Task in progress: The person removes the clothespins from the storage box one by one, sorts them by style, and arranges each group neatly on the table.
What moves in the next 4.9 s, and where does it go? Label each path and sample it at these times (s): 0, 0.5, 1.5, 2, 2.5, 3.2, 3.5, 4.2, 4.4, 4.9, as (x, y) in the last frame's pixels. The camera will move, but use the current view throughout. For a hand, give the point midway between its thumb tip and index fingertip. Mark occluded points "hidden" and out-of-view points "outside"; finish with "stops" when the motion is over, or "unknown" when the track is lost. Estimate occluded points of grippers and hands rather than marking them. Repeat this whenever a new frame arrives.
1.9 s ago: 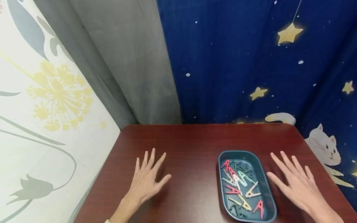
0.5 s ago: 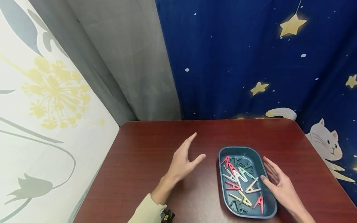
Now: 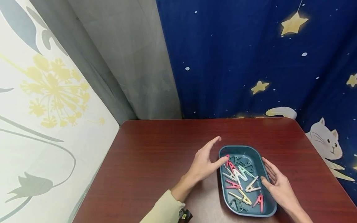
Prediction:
beige clothespin: (252, 186) (252, 186) (252, 186) (254, 183) (255, 183) (248, 169) (240, 159) (210, 145) (203, 144) (196, 148)
left hand: (221, 147) (240, 157) (254, 178) (255, 182) (253, 184) (249, 168) (241, 157) (210, 145) (203, 145) (196, 148)

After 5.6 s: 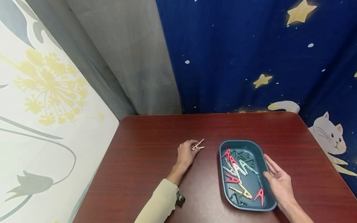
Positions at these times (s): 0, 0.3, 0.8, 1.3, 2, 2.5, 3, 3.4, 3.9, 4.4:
left hand: (196, 146) (197, 145) (205, 131) (232, 133) (247, 155) (245, 161) (245, 165) (246, 168) (249, 171) (251, 166)

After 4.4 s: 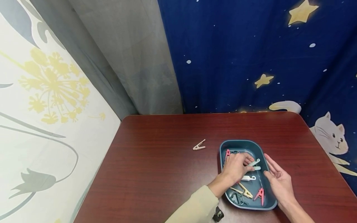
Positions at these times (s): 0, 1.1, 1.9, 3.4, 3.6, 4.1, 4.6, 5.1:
mint green clothespin: (253, 165) (233, 136) (206, 140) (201, 158) stops
left hand: (252, 166) (230, 137) (202, 142) (195, 158) (195, 158) (194, 149) (213, 136) (240, 154)

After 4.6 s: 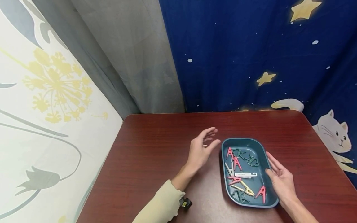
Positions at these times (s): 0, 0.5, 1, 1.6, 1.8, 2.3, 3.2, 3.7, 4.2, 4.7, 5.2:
white clothespin: (244, 175) (244, 175) (244, 175) (249, 174) (250, 175) (252, 173) (247, 161) (236, 156) (228, 152) (219, 151) (210, 156)
left hand: (215, 135) (242, 153) (249, 167) (248, 174) (246, 176) (251, 174) (246, 160) (235, 155) (225, 153) (214, 154) (205, 160)

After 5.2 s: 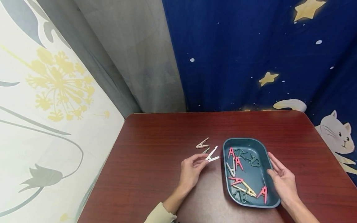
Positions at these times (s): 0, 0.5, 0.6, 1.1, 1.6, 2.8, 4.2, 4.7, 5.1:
white clothespin: (211, 156) (207, 164) (207, 165) stops
light gray clothespin: (231, 169) (231, 169) (231, 169) (231, 169) (231, 169) (231, 169) (231, 169) (233, 163) (234, 160)
left hand: (206, 159) (201, 165) (201, 166) (200, 168) (200, 168) (197, 163) (237, 155) (241, 162) (245, 168)

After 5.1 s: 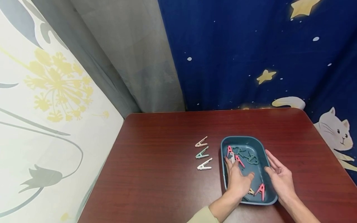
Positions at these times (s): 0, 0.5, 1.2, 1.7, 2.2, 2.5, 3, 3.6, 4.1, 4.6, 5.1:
light gray clothespin: (233, 158) (233, 154) (240, 150) (225, 156) (210, 168) (207, 175) (206, 180) stops
left hand: (244, 166) (243, 164) (239, 156) (218, 159) (202, 169) (199, 174) (198, 177) stops

